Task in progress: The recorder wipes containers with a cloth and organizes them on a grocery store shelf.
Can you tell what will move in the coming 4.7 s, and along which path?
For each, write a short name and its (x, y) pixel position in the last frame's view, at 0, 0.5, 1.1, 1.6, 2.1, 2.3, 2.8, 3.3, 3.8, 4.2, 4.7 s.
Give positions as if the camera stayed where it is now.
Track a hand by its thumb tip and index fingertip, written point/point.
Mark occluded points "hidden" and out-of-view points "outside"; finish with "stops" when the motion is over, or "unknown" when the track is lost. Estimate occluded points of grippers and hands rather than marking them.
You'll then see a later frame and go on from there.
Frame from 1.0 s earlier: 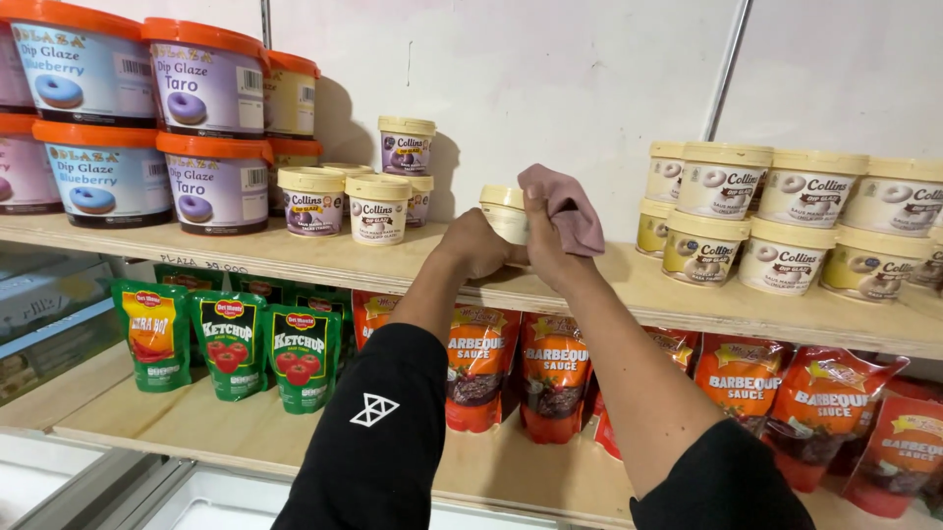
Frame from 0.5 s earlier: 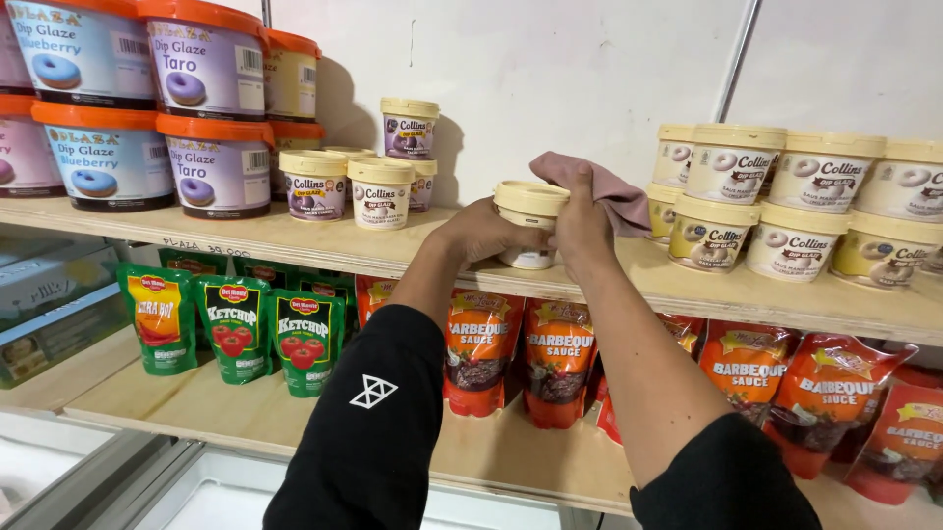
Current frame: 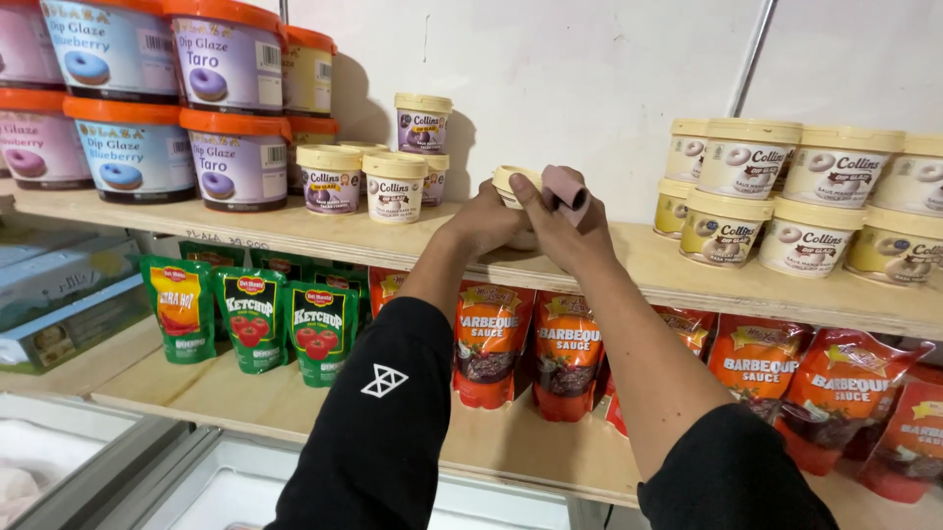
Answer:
pink cleaning cloth: (569, 196) (580, 199) (577, 179) (575, 169) (577, 191) (588, 189) (582, 176) (598, 167) (585, 181) (591, 179) (570, 175)
left hand: (543, 215)/(502, 187) (545, 229)/(527, 219) (545, 231)/(479, 203) (543, 227)/(494, 201) (543, 227)/(499, 215) (538, 244)/(528, 213) (543, 223)/(507, 199) (548, 231)/(512, 188) (542, 233)/(501, 179) (543, 228)/(510, 183) (543, 228)/(530, 202)
right hand: (513, 182)/(550, 180) (532, 182)/(534, 193) (533, 165)/(564, 184) (544, 171)/(550, 191) (546, 175)/(542, 195) (544, 168)/(540, 202) (527, 177)/(551, 189) (525, 176)/(544, 198) (533, 174)/(557, 178) (540, 179)/(551, 202) (537, 178)/(541, 203)

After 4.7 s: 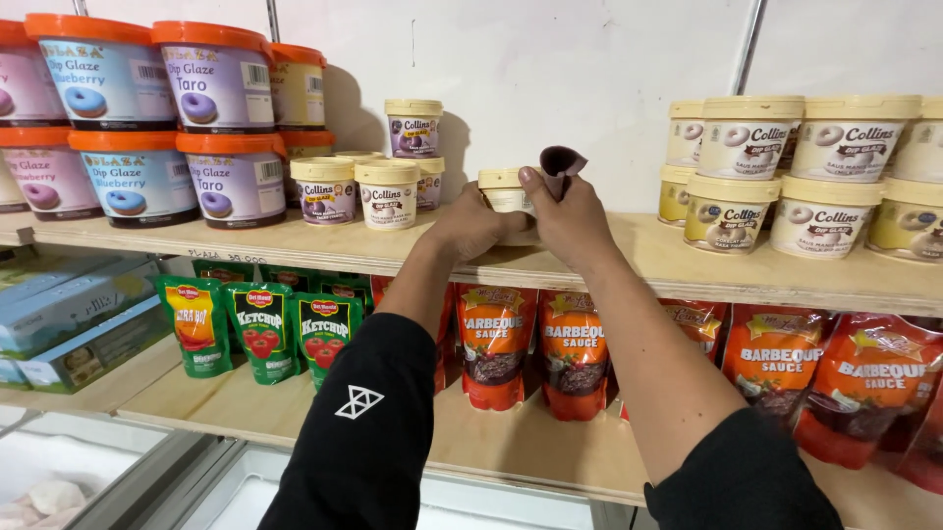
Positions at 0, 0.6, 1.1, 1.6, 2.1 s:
pink cleaning cloth: (560, 166) (570, 167) (539, 157) (566, 171) (598, 146)
left hand: (533, 224)/(522, 196) (538, 226)/(474, 164) (530, 219)/(463, 157) (506, 219)/(457, 161) (536, 235)/(515, 203)
right hand: (524, 172)/(533, 197) (531, 163)/(533, 214) (518, 175)/(542, 187) (564, 172)/(552, 187) (581, 139)/(573, 168)

